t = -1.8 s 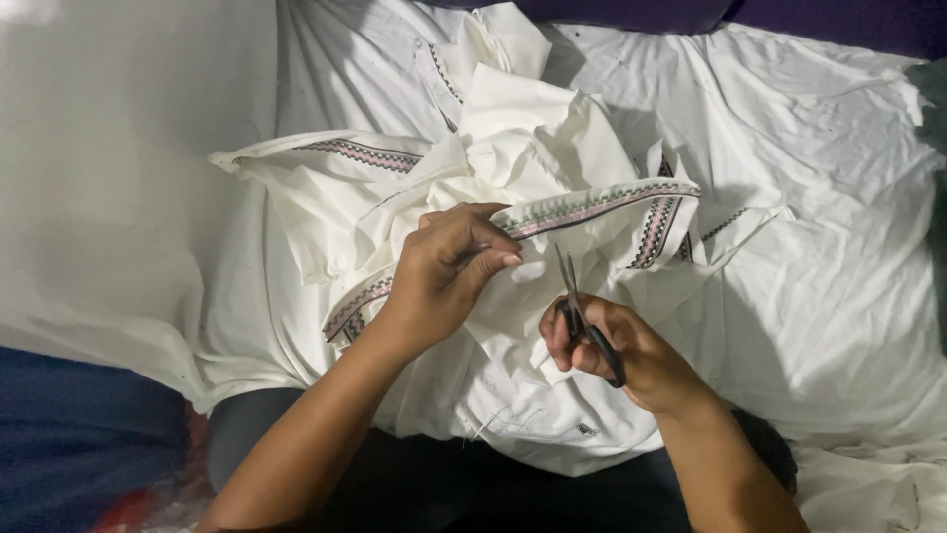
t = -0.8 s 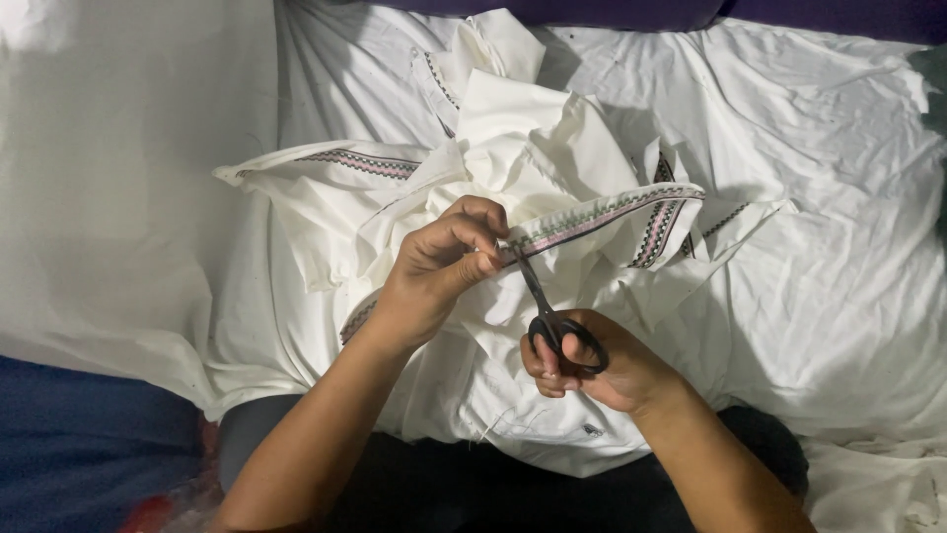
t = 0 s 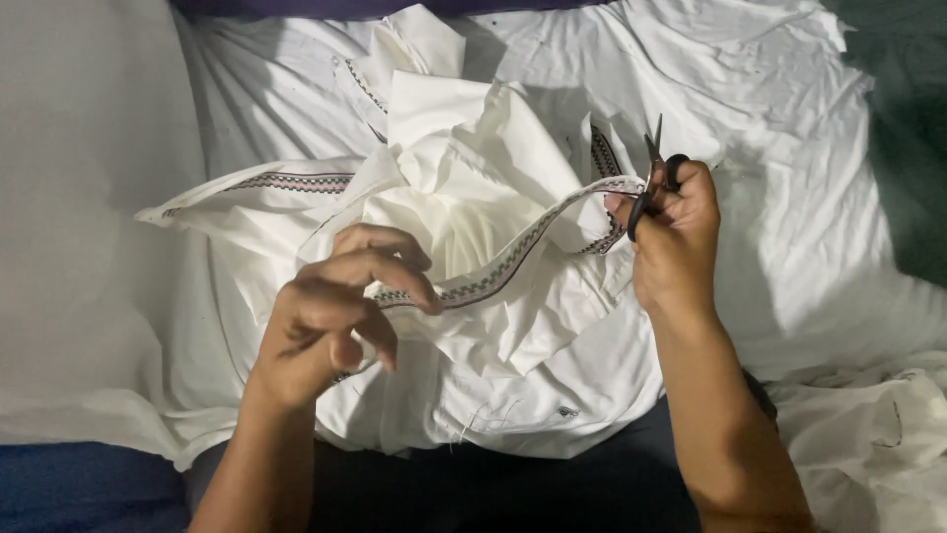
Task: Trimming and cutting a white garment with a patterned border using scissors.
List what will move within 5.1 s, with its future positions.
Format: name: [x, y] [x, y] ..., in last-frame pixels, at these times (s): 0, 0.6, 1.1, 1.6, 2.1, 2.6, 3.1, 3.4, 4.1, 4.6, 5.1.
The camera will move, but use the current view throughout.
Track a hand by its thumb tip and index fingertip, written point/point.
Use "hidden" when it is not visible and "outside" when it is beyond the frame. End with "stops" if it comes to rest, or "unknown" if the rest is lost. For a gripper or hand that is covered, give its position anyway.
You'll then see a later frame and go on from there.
black-handled scissors: [654, 178] [673, 188] [670, 185] [632, 214] [606, 228] [552, 260] [541, 276] [504, 289] [501, 278] stops
white garment with patterned border: [444, 215] [442, 209] [436, 206] [443, 211] [440, 214] [424, 216] [399, 218] [393, 217] stops
left hand: [353, 354]/[393, 373] [425, 256]/[428, 239] [414, 266]/[415, 245] [333, 209]/[332, 211] [497, 294]/[484, 300] [488, 277]/[492, 256] [432, 257]/[445, 238] [432, 258]/[437, 237] stops
right hand: [611, 202]/[666, 180] [613, 207]/[652, 190] [616, 207]/[649, 189] [585, 232]/[619, 205] [559, 238]/[592, 216] [512, 280]/[543, 243] [514, 314]/[541, 228] [495, 316]/[531, 289] [503, 302]/[537, 287] [499, 284]/[542, 285] [499, 283]/[544, 285]

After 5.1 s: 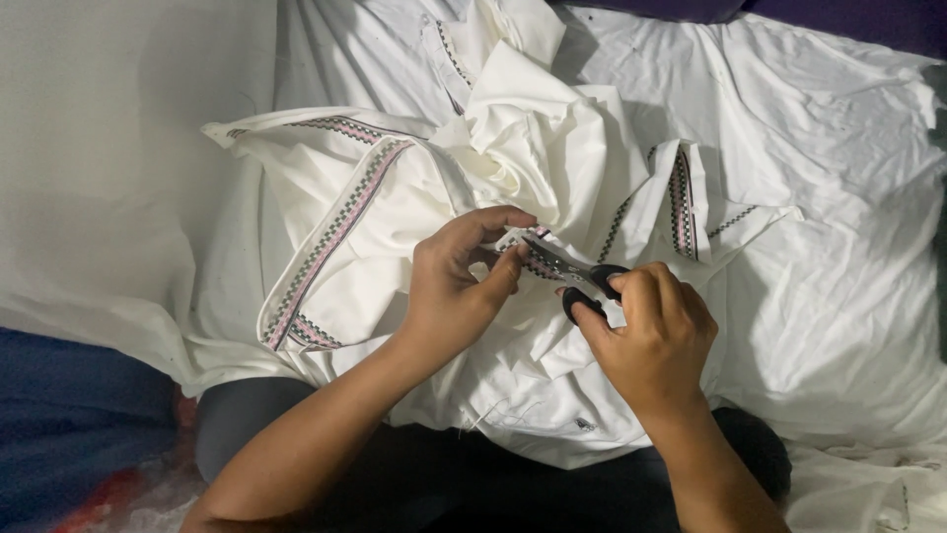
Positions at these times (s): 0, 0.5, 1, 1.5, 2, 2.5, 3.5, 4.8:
black-handled scissors: [577, 275] [579, 278] [589, 268] [583, 269] [589, 301] [571, 309] [573, 307] [577, 277]
left hand: [524, 249]/[530, 219] [524, 248]/[530, 222] [515, 243]/[518, 214] [520, 242]/[522, 203] [510, 230]/[516, 223] [526, 239]/[538, 230] [528, 241]/[538, 233] [523, 237]/[533, 249]
right hand: [572, 283]/[620, 296] [578, 291]/[616, 297] [588, 295]/[629, 288] [582, 281]/[624, 284] [574, 332]/[581, 335] [589, 334]/[569, 362] [589, 323]/[580, 360] [572, 289]/[622, 289]

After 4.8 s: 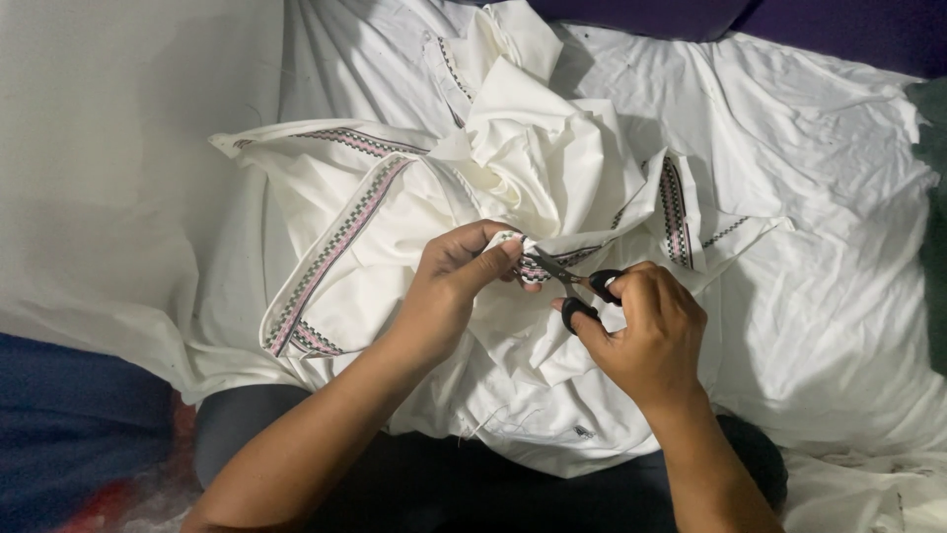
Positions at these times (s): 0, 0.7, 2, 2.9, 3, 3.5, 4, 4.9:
black-handled scissors: [573, 284] [585, 282] [577, 283] [601, 282] [627, 283] [601, 287] [595, 290] [621, 276]
left hand: [520, 244]/[530, 256] [524, 247]/[534, 256] [530, 251]/[541, 245] [521, 250]/[528, 227] [519, 249]/[530, 218] [550, 279]/[546, 282] [543, 285]/[551, 270] [551, 300]/[560, 300]
right hand: [567, 296]/[616, 295] [575, 294]/[624, 299] [562, 297]/[620, 300] [581, 294]/[622, 302] [593, 291]/[641, 297] [577, 299]/[624, 288] [575, 309]/[618, 292] [591, 287]/[626, 278]

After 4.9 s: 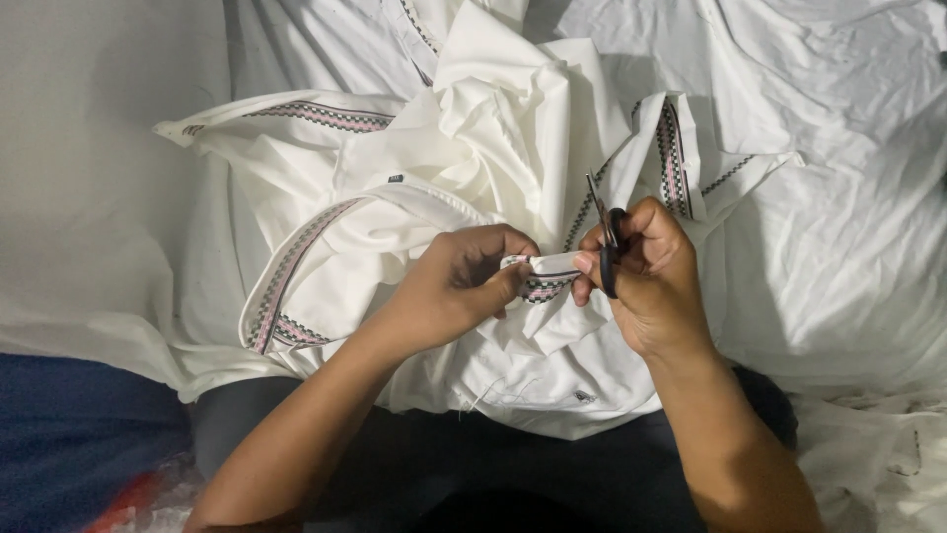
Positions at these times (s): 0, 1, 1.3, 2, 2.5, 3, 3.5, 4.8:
black-handled scissors: [607, 238] [638, 239] [614, 275] [584, 270] [581, 274] [578, 275] [617, 235] [663, 241]
white garment with patterned border: [473, 178] [467, 175] [462, 175] [450, 168] [449, 170] [449, 169] [460, 172] [464, 173]
left hand: [528, 274]/[539, 273] [520, 270]/[532, 266] [509, 261]/[518, 254] [493, 226]/[507, 254] [500, 235]/[497, 263] [498, 233]/[494, 263] [535, 268]/[537, 276] [524, 250]/[469, 205]
right hand: [574, 254]/[612, 240] [608, 250]/[670, 240] [594, 304]/[635, 285] [603, 304]/[645, 275] [606, 300]/[641, 281] [599, 299]/[635, 282] [586, 255]/[612, 245] [616, 241]/[667, 238]

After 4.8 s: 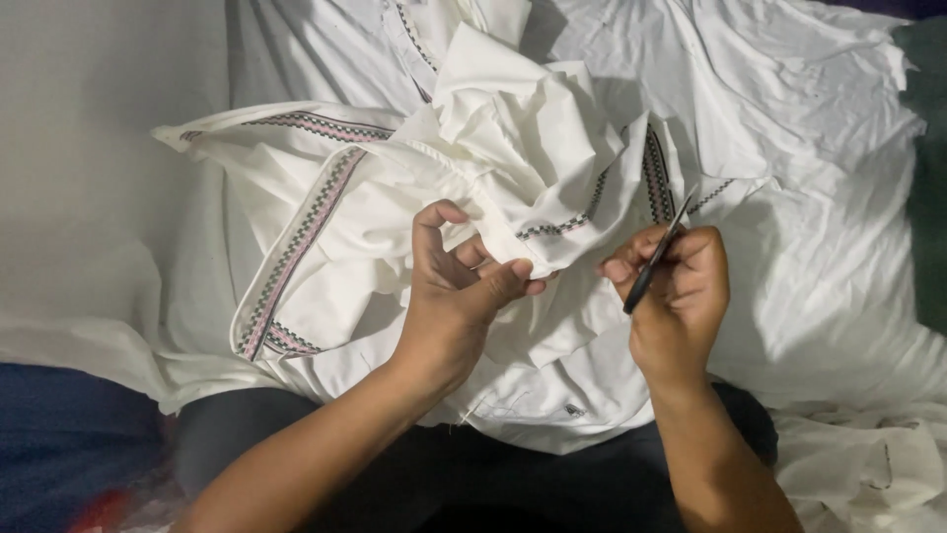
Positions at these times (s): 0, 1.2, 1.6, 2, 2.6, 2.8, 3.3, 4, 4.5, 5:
black-handled scissors: [656, 258] [601, 275] [604, 276] [577, 285] [571, 279] [568, 278] [569, 277] [588, 278] [564, 271] [564, 265]
white garment with patterned border: [466, 187] [463, 188] [465, 190] [452, 187] [450, 184] [451, 184] [453, 184] [454, 187] [451, 173] [450, 173]
left hand: [523, 263]/[470, 218] [541, 281]/[549, 257] [539, 291]/[544, 255] [504, 257]/[506, 211] [495, 252]/[495, 204] [498, 257]/[498, 206] [499, 259]/[500, 209] [516, 266]/[507, 205] [493, 243]/[474, 188] [490, 243]/[470, 186]
right hand: [611, 256]/[659, 255] [572, 286]/[636, 276] [572, 291]/[634, 278] [591, 297]/[621, 291] [575, 289]/[624, 290] [572, 286]/[622, 290] [572, 284]/[621, 289] [567, 286]/[623, 288] [560, 276]/[612, 285] [565, 280]/[610, 288]

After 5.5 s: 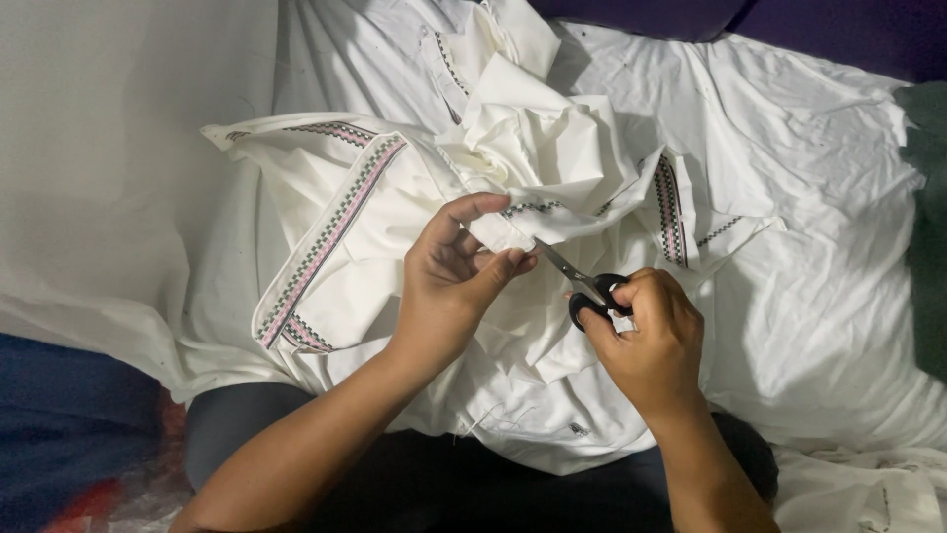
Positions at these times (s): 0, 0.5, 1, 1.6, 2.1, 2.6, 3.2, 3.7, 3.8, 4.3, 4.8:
black-handled scissors: [583, 283] [610, 277] [571, 284] [575, 283] [572, 282] [576, 286] [572, 290] [561, 310] [561, 312] [598, 281] [586, 282]
left hand: [514, 252]/[499, 197] [521, 264]/[499, 204] [520, 255]/[495, 197] [512, 249]/[496, 201] [515, 255]/[503, 221] [518, 255]/[510, 218] [517, 266]/[525, 230] [535, 258]/[543, 239] [531, 255]/[541, 242] [525, 260]/[529, 259] [507, 240]/[514, 249]
right hand: [585, 296]/[618, 302] [583, 295]/[633, 299] [570, 303]/[610, 302] [581, 298]/[612, 302] [572, 303]/[611, 304] [577, 305]/[619, 304] [566, 311]/[616, 301] [557, 323]/[601, 312] [555, 324]/[600, 315] [574, 297]/[634, 294] [561, 299]/[617, 297]

